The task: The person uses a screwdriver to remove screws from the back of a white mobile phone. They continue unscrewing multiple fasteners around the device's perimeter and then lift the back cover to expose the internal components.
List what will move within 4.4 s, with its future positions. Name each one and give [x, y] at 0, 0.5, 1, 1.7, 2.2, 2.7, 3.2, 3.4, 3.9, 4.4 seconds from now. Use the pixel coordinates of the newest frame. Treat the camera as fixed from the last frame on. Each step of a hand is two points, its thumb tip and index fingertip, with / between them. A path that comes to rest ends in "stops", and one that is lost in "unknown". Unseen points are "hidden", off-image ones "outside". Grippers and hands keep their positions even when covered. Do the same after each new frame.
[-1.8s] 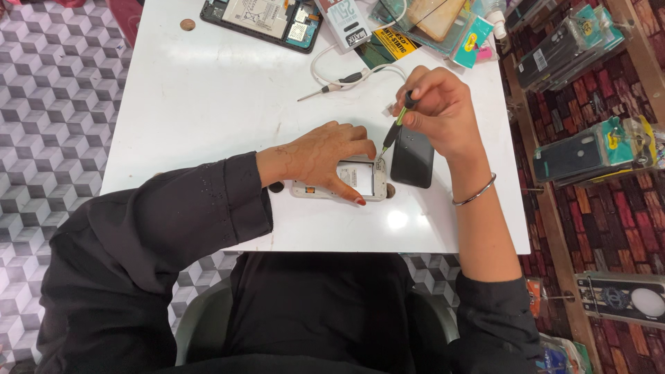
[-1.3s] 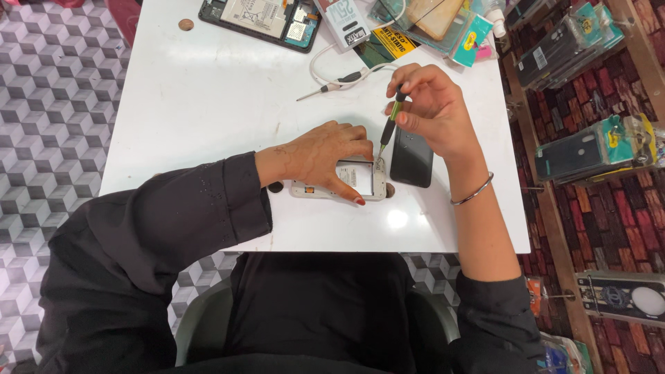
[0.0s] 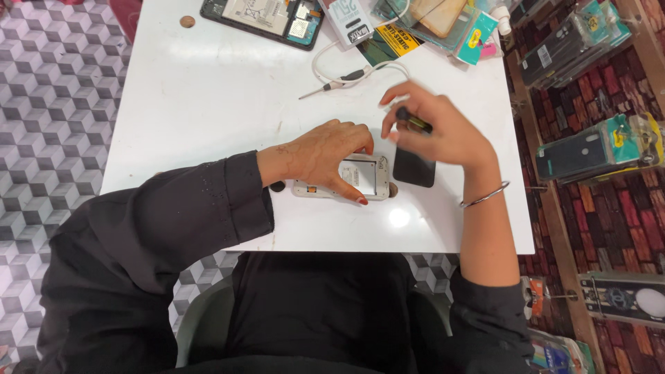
black and green screwdriver: [416, 123] [403, 135] [400, 145] [416, 143] [414, 158] [419, 162] [419, 160] [420, 158] [475, 151] [480, 83]
right hand: [393, 139]/[389, 109] [386, 161]/[385, 140] [383, 160]/[387, 142] [392, 159]/[385, 146] [392, 160]/[381, 133] [394, 165]/[385, 142] [393, 161]/[386, 136] [395, 159]/[388, 135] [435, 145]/[431, 122] [474, 98]/[483, 69]

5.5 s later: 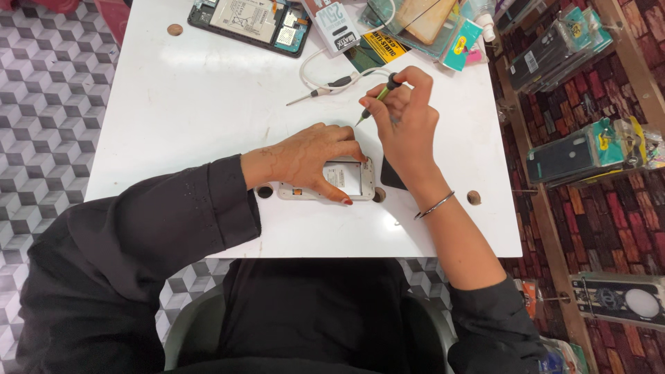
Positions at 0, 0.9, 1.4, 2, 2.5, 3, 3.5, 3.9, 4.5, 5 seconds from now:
black and green screwdriver: [377, 100] [383, 126] [382, 125] [382, 135] [386, 133] [387, 132] [383, 130] [382, 128] [389, 127] [382, 131]
left hand: [344, 206]/[357, 166] [343, 197]/[350, 155] [342, 197]/[350, 154] [343, 197]/[350, 155] [342, 196]/[350, 155] [344, 197]/[359, 167] [344, 196]/[361, 165] [343, 196]/[362, 166] [350, 202]/[366, 159] [345, 200]/[366, 163]
right hand: [368, 96]/[397, 77] [374, 117]/[399, 98] [373, 119]/[396, 97] [378, 139]/[392, 115] [383, 126]/[404, 109] [387, 130]/[402, 110] [390, 123]/[397, 110] [393, 114]/[398, 103] [396, 115]/[405, 101] [388, 121]/[399, 105]

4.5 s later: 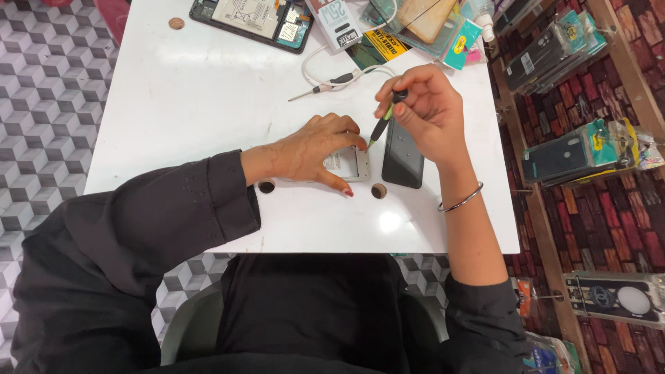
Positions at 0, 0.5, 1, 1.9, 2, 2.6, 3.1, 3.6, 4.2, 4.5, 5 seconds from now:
black and green screwdriver: [386, 118] [379, 123] [374, 121] [376, 118] [375, 117] [372, 115] [377, 113] [382, 113] [381, 113] [382, 113] [380, 118]
left hand: [346, 196]/[362, 152] [341, 194]/[361, 156] [343, 191]/[360, 157] [352, 185]/[361, 151] stops
right hand: [392, 106]/[401, 92] [385, 112]/[395, 96] [370, 114]/[385, 87] [365, 112]/[384, 93] [363, 110]/[383, 91] [372, 108]/[382, 84] [377, 109]/[394, 85] [384, 105]/[405, 84] [389, 99]/[402, 81] [383, 99]/[404, 79] [384, 109]/[401, 93]

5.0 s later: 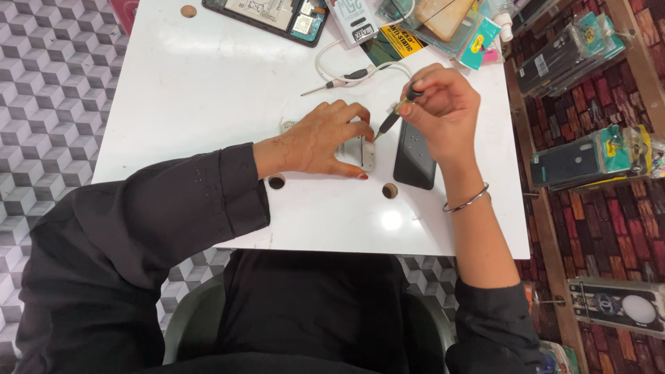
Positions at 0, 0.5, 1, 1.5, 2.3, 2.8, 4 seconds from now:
black and green screwdriver: [395, 115] [400, 101] [407, 119] [408, 129] [407, 137] [409, 137] [398, 112]
left hand: [360, 178]/[367, 146] [359, 177]/[358, 150] [361, 177]/[348, 149] [361, 176]/[348, 149] [363, 173]/[350, 148] [362, 173]/[350, 145] [363, 174]/[362, 133]
right hand: [399, 106]/[418, 90] [402, 91]/[435, 47] [385, 133]/[384, 112] [383, 138]/[375, 123] [369, 153]/[369, 125] [375, 137]/[374, 121] [400, 133]/[388, 103]

